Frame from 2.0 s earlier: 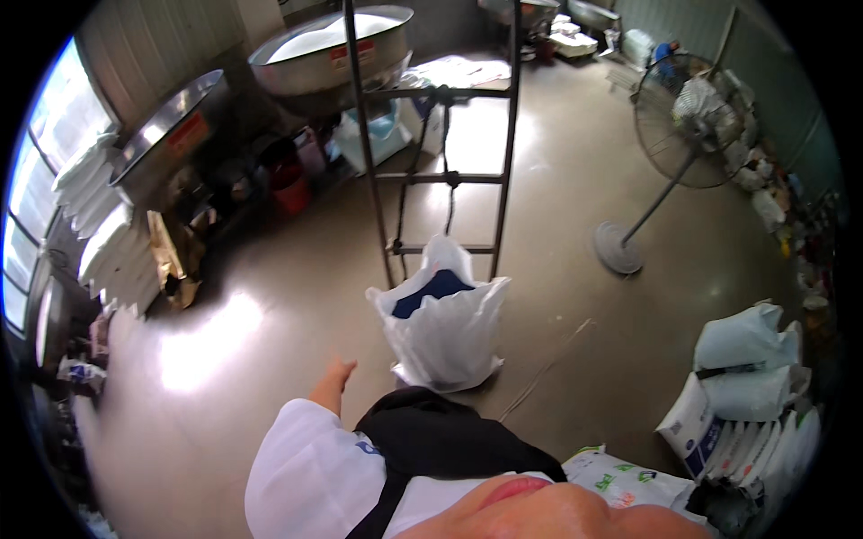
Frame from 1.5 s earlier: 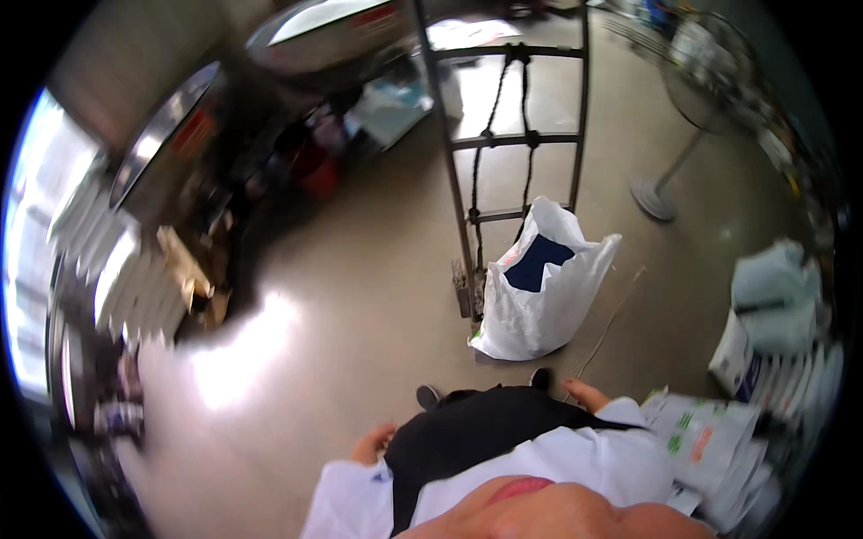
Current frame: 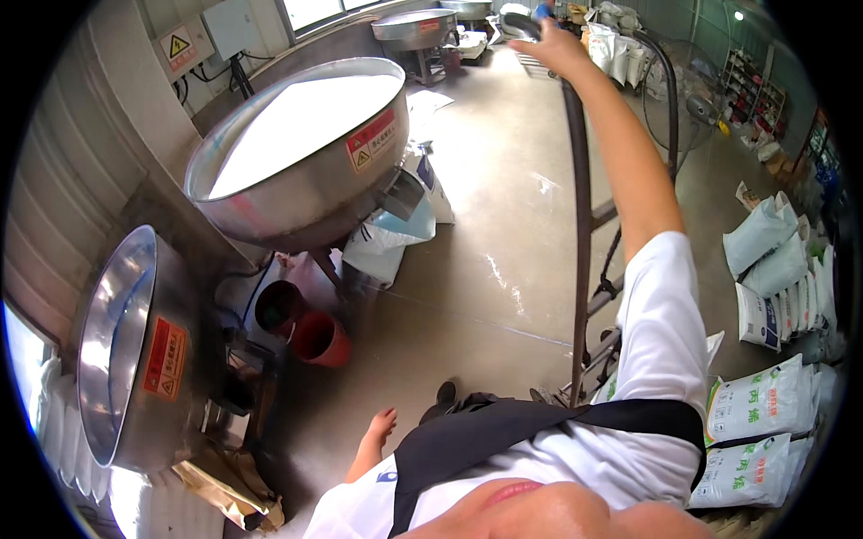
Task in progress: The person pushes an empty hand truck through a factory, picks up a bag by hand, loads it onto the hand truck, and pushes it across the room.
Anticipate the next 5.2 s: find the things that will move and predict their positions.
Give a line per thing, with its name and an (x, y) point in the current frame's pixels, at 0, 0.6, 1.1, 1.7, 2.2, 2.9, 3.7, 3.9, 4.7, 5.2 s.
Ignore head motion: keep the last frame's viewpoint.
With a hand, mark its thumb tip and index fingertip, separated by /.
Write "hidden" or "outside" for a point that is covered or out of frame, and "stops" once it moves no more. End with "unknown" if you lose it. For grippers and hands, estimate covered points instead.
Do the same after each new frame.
metal hand truck: (603, 290) (629, 217) (603, 256) (552, 437) (527, 475) (567, 506) outside outside hidden hidden
open white sack of blue granules: (712, 350) (712, 350) (651, 395) (653, 440) (612, 370) (635, 534) (557, 535) (569, 499) (547, 498) (548, 474)
left hand: (397, 411)/(396, 409) (491, 33)/(495, 12) (382, 45)/(409, 46) outside/(244, 532) unknown
right hand: (516, 53)/(543, 38) (517, 50)/(529, 32) (426, 87)/(444, 60) (379, 527)/outside unknown

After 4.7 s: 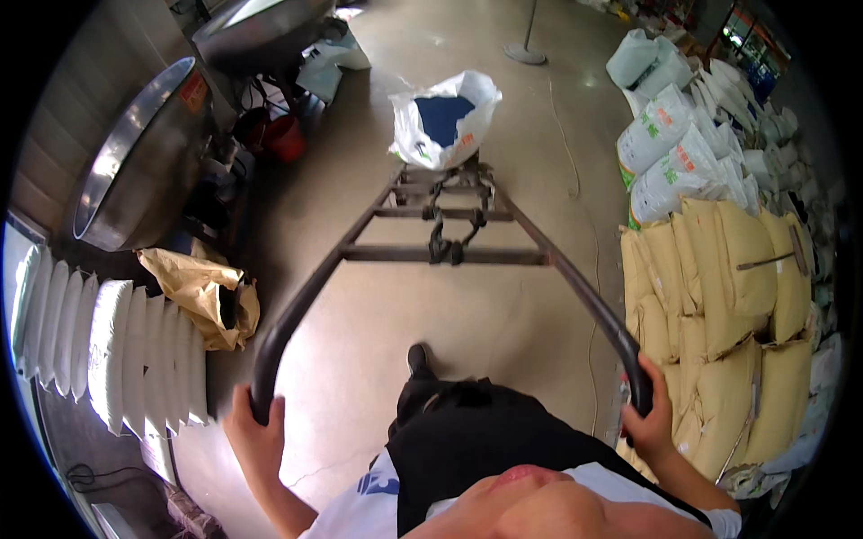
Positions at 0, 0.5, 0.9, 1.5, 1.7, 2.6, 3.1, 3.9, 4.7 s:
metal hand truck: (449, 245) (446, 262) (437, 249) (440, 185) (452, 165) (444, 63) (436, 28) (442, 7) outside
open white sack of blue granules: (444, 124) (450, 128) (443, 117) (429, 83) (449, 73) (454, 17) outside outside outside
left hand: (276, 401)/(259, 396) (279, 432)/(266, 432) (270, 421)/(256, 417) (294, 354)/(275, 356) (286, 321)/(269, 322) (309, 130)/(300, 135) (339, 72)/(331, 77) (392, 36)/(383, 37) (415, 10)/(404, 5)
right hand: (629, 412)/(641, 357) (581, 441)/(607, 408) (576, 444)/(609, 404) (628, 349)/(634, 302) (625, 320)/(630, 275) (542, 128)/(554, 110) (523, 73)/(532, 66) (522, 36)/(527, 29) (515, 18)/(519, 18)

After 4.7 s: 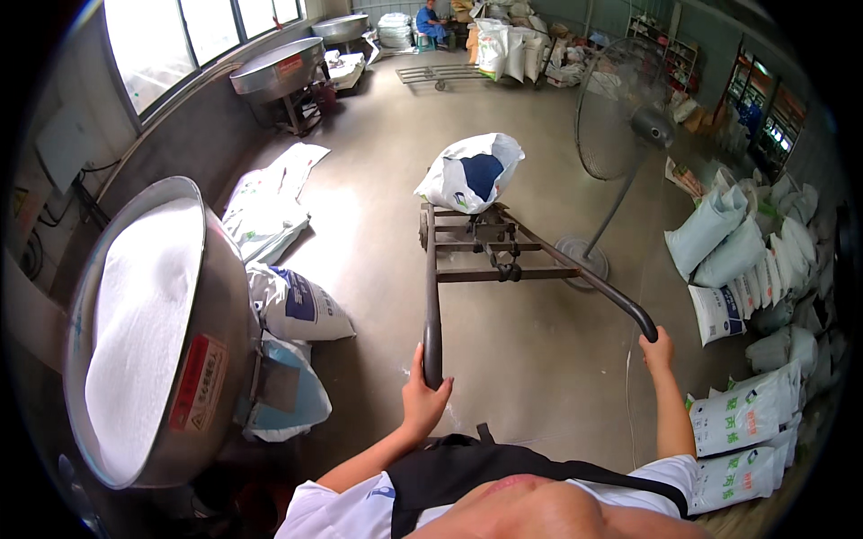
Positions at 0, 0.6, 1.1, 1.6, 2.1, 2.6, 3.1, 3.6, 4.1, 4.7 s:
metal hand truck: (504, 267) (454, 158) (443, 129) (436, 98) (434, 82) (439, 73) (442, 76) (447, 81) (439, 81) (426, 82)
open white sack of blue granules: (472, 174) (452, 103) (446, 82) (444, 63) (449, 52) (448, 50) (454, 54) (464, 58) (453, 59) (440, 62)
left hand: (450, 381)/(416, 347) (367, 213)/(355, 195) (364, 176)/(357, 162) (368, 127)/(363, 119) (363, 103)/(361, 98) (387, 86)/(384, 83) (395, 84)/(393, 81) stops
right hand: (642, 336)/(649, 336) (560, 224)/(568, 227) (523, 195)/(530, 196) (499, 145)/(506, 148) (468, 121)/(475, 122) (475, 105)/(480, 106) (468, 108)/(475, 111) (454, 112)/(461, 117) (446, 115)/(452, 117) (428, 116)/(433, 118)

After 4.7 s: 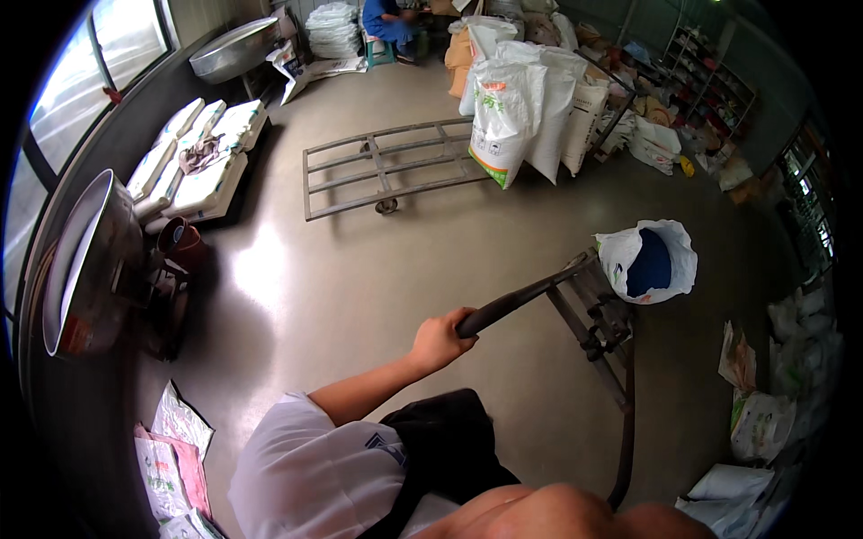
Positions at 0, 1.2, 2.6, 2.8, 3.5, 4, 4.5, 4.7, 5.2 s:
metal hand truck: (596, 341) (596, 349) (592, 358) (591, 361) (595, 372) (599, 385) (595, 381) (595, 388) (589, 383)
open white sack of blue granules: (647, 261) (649, 274) (644, 285) (644, 288) (654, 314) (661, 329) (656, 323) (657, 328) (651, 317)
left hand: (476, 340)/(476, 315) (478, 340)/(478, 315) (474, 351)/(472, 324) (473, 351)/(472, 325) (470, 355)/(468, 331) (469, 362)/(468, 339) (473, 365)/(470, 342) (479, 368)/(478, 345) (467, 371)/(465, 348)
right hand: (595, 507)/(602, 506) (590, 513)/(596, 514) (590, 515)/(592, 521) (589, 512)/(590, 521) (579, 513)/(581, 516) (577, 518)/(579, 521) stops

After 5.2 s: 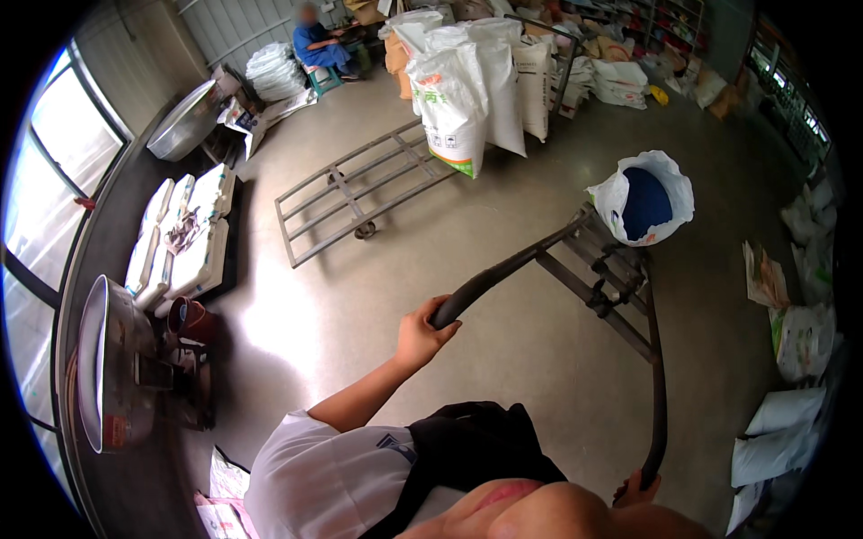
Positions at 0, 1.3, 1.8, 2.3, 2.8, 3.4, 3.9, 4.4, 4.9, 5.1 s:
open white sack of blue granules: (643, 199) (647, 210) (649, 210) (657, 212) (647, 208) (648, 209) (650, 209) (653, 210) stops
right hand: (642, 468)/(646, 472) (637, 476)/(641, 478) (638, 476)/(643, 477) (639, 475)/(645, 468) (636, 482)/(638, 472) (635, 482)/(639, 471) (635, 483)/(640, 473) (632, 484)/(637, 474) (623, 484)/(628, 475) (616, 480)/(622, 471)

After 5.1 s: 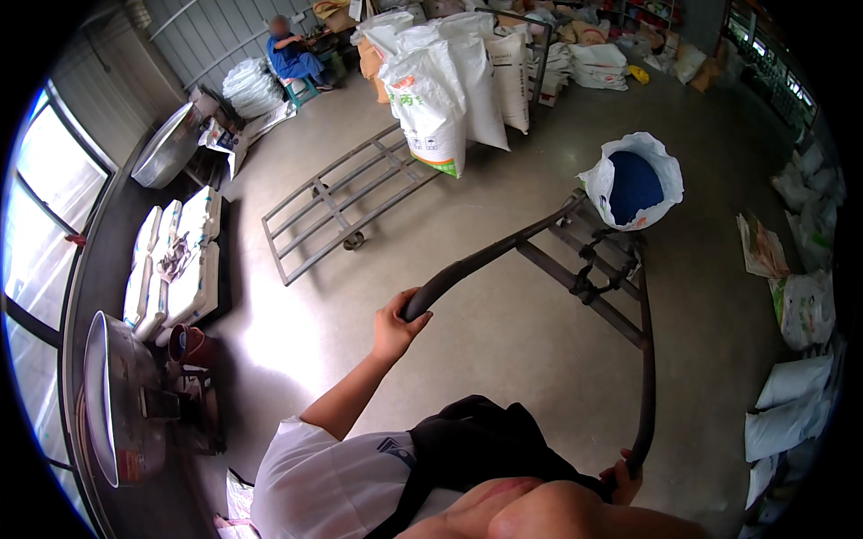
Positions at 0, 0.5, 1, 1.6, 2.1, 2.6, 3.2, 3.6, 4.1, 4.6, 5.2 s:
metal hand truck: (588, 283) (584, 280) (584, 282) (591, 279) (592, 264) (596, 262) (603, 233) (608, 192) (624, 163) (648, 134) (656, 119)
open white sack of blue granules: (632, 182) (631, 189) (631, 195) (640, 190) (640, 173) (649, 163) (647, 142) (636, 119) (641, 105) (661, 92) (663, 81)
left hand: (430, 315)/(419, 291) (429, 289)/(417, 267) (427, 288)/(416, 265) (419, 292)/(408, 269) (397, 296)/(387, 271) (386, 298)/(375, 275) (416, 268)/(408, 250) (465, 214)/(458, 194) (518, 173)/(509, 157) (559, 133)/(549, 122) (593, 120)/(585, 110)
right hand: (620, 462)/(626, 451) (620, 452)/(624, 442) (617, 452)/(621, 441) (611, 461)/(616, 450) (604, 477)/(610, 467) (609, 484)/(619, 473) (626, 443)/(630, 435) (650, 384)/(651, 382) (678, 322)/(679, 326) (706, 248)/(705, 255) (713, 212)/(713, 219)

